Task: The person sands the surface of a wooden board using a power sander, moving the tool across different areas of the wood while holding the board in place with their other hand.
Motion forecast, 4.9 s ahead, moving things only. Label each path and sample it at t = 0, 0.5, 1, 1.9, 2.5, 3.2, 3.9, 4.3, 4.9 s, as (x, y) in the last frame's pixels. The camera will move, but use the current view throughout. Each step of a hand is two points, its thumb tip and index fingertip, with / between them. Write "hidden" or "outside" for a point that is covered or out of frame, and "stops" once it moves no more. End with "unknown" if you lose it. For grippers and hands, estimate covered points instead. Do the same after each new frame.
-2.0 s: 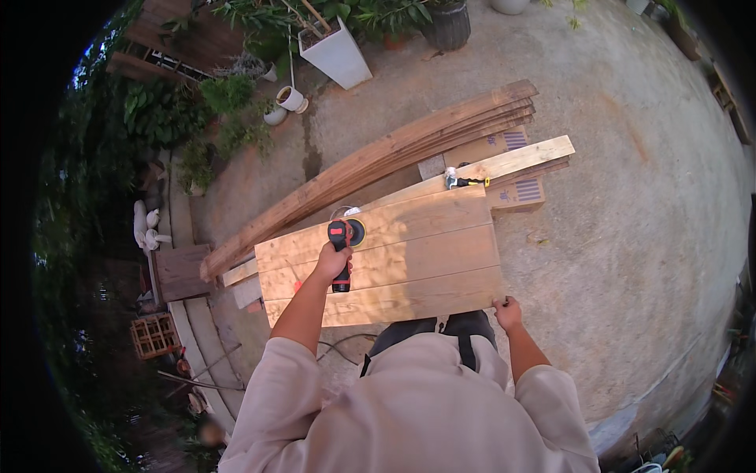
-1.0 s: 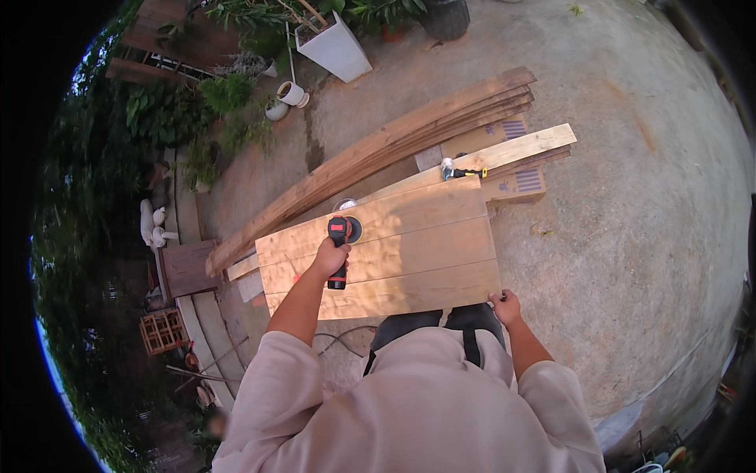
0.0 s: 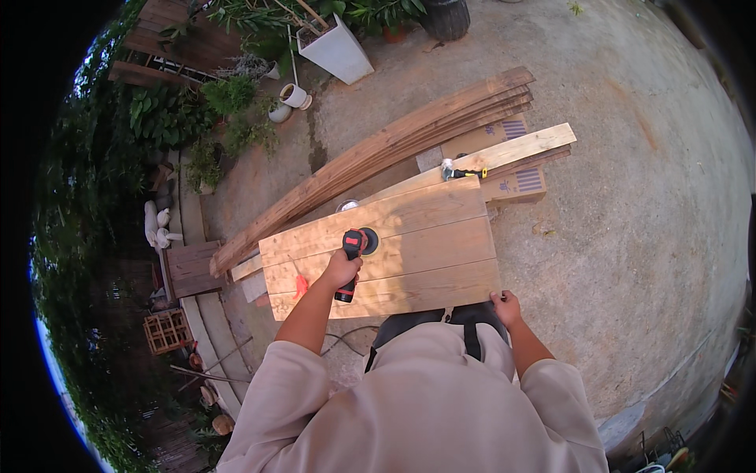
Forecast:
black and red cordless sander: (356, 248) (361, 255) (362, 261) (353, 287) (352, 295) (359, 315) (356, 321) (365, 313) (370, 301)
left hand: (360, 260)/(358, 256) (365, 270)/(364, 266) (367, 276)/(365, 272) (357, 305)/(356, 300) (351, 310)/(349, 305) (360, 333)/(358, 330) (364, 330)/(363, 331) (376, 322)/(375, 324) (377, 312)/(375, 312)
right hand: (493, 294)/(497, 294) (493, 294)/(500, 296) (493, 297)/(497, 294) (497, 303)/(501, 290) (512, 334)/(520, 324) (530, 353)/(537, 345) (540, 420)/(547, 395) (547, 413)/(543, 399) (540, 409)/(538, 395)

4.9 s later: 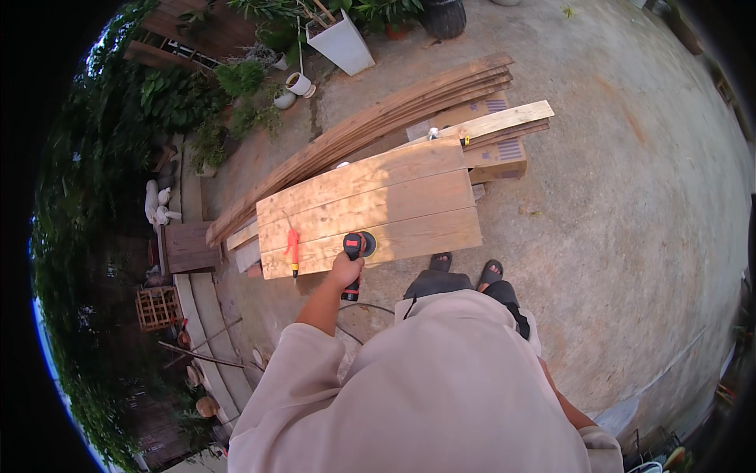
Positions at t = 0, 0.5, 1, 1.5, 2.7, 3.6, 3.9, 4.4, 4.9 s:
black and red cordless sander: (356, 251) (356, 236) (367, 218) (365, 211) (370, 219) (373, 222) (376, 224) (376, 215) (370, 201)
left hand: (361, 262)/(360, 263) (361, 248)/(361, 247) (370, 232)/(369, 232) (368, 226)/(366, 225) (370, 232)/(367, 232) (372, 236)/(371, 235) (376, 238)/(374, 237) (376, 226)/(374, 225) (369, 215)/(368, 212)
right hand: (527, 368)/(524, 355) (513, 370)/(511, 356) (503, 370)/(502, 356) (496, 371)/(495, 358) (495, 371)/(493, 359) (516, 376)/(517, 362) (527, 384)/(531, 365) (523, 376)/(527, 361) (509, 368)/(509, 361)

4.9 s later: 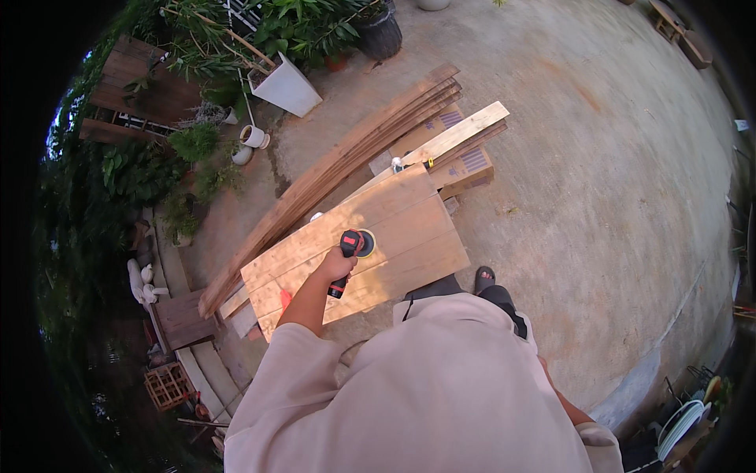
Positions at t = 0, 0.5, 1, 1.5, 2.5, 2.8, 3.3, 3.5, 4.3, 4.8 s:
black and red cordless sander: (352, 248) (338, 233) (336, 229) (338, 220) (344, 203) (356, 196) (381, 177) (395, 167) (417, 179) (419, 177)
left hand: (355, 262)/(353, 260) (340, 243)/(339, 244) (339, 241)/(338, 241) (341, 231)/(341, 230) (347, 215)/(346, 216) (358, 209)/(356, 210) (382, 190)/(380, 190) (396, 181)/(395, 180) (415, 193)/(413, 193) (417, 193)/(415, 192)
right hand: (525, 370)/(524, 363) (514, 378)/(515, 369) (509, 382)/(511, 371) (507, 383)/(510, 369) stops

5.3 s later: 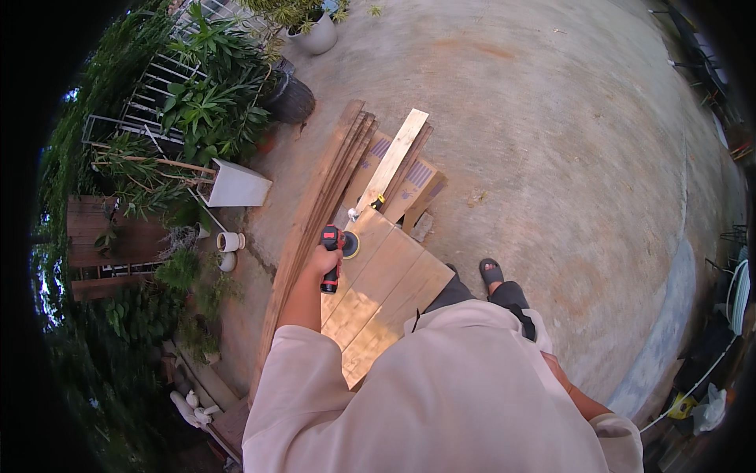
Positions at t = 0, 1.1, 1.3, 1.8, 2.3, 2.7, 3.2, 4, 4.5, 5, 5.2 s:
black and red cordless sander: (334, 245) (341, 245) (342, 234) (340, 249) (347, 292) (360, 337) (380, 363) (376, 351) (367, 330) (363, 328) (353, 319)
wide wooden plank panel: (360, 298) (360, 298) (360, 298) (360, 298) (360, 298) (360, 298) (365, 322) (359, 317) stops
left hand: (341, 257)/(340, 256) (346, 256)/(344, 258) (350, 245)/(348, 244) (349, 259)/(347, 261) (357, 300)/(355, 298) (372, 346)/(368, 343) (395, 368)/(392, 367) (389, 351)/(386, 351) (379, 334)/(377, 334) (375, 331)/(375, 332) (366, 319)/(366, 320)
right hand: (530, 378)/(530, 359) (535, 372)/(534, 356) (534, 376)/(533, 358) (533, 378)/(531, 354) (544, 353)/(526, 325) (500, 251)/(504, 241) (455, 270)/(458, 269) (445, 251)/(451, 253) (448, 252)/(453, 259) stops

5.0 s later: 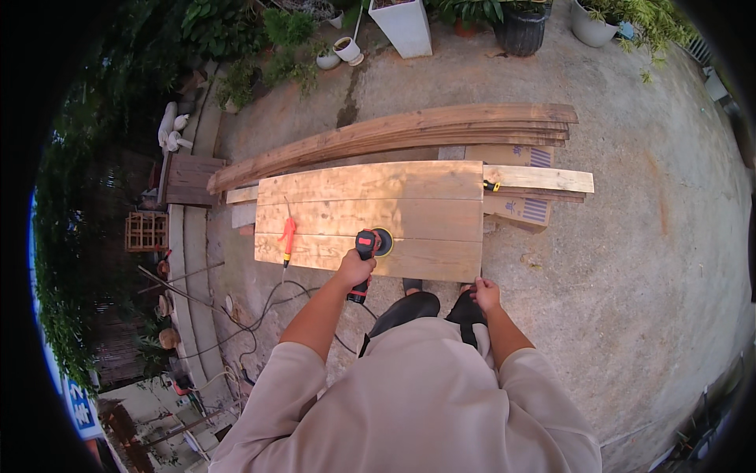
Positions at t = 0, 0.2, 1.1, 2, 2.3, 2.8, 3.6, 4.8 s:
black and red cordless sander: (369, 248) (371, 234) (371, 205) (373, 179) (366, 175) (366, 168) (379, 166) (404, 161)
left hand: (373, 263)/(372, 262) (379, 247)/(377, 247) (380, 218)/(378, 220) (379, 193)/(378, 193) (373, 189)/(371, 190) (375, 181)/(373, 180) (386, 179)/(385, 178) (408, 176)/(406, 175)
right hand: (477, 276)/(472, 282) (475, 276)/(471, 281) (470, 280)/(466, 286) (470, 283)/(466, 287) (469, 283)/(467, 286) (469, 284)/(466, 287) stops

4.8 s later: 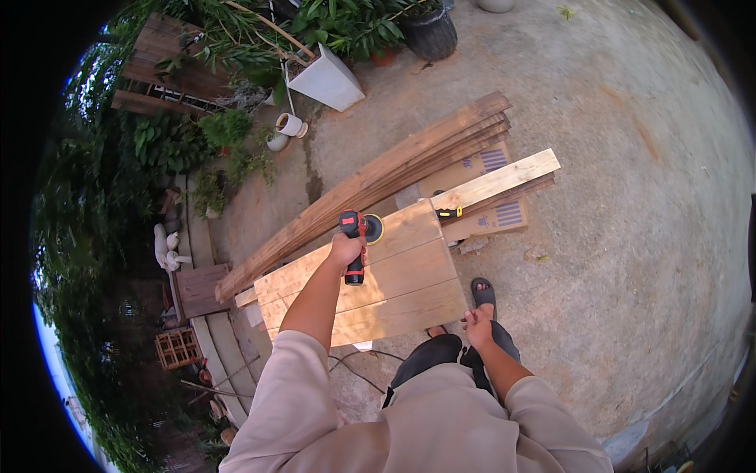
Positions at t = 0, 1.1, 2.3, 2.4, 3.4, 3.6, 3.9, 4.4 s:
black and red cordless sander: (356, 232) (345, 246) (344, 257) (343, 258) (354, 239) (358, 238) (360, 235) (361, 231)
left hand: (365, 244)/(363, 243) (354, 258)/(353, 260) (351, 268)/(350, 271) (351, 270)/(350, 272) (360, 251)/(358, 252) (362, 251)/(358, 251) (363, 250)/(360, 249) (363, 247)/(361, 246)
right hand: (465, 313)/(465, 316) (466, 312)/(466, 314) (469, 311)/(466, 313) (471, 311)/(468, 314) (520, 378)/(520, 379) (516, 383)/(516, 384) (515, 385)/(515, 386) (507, 388)/(508, 388)

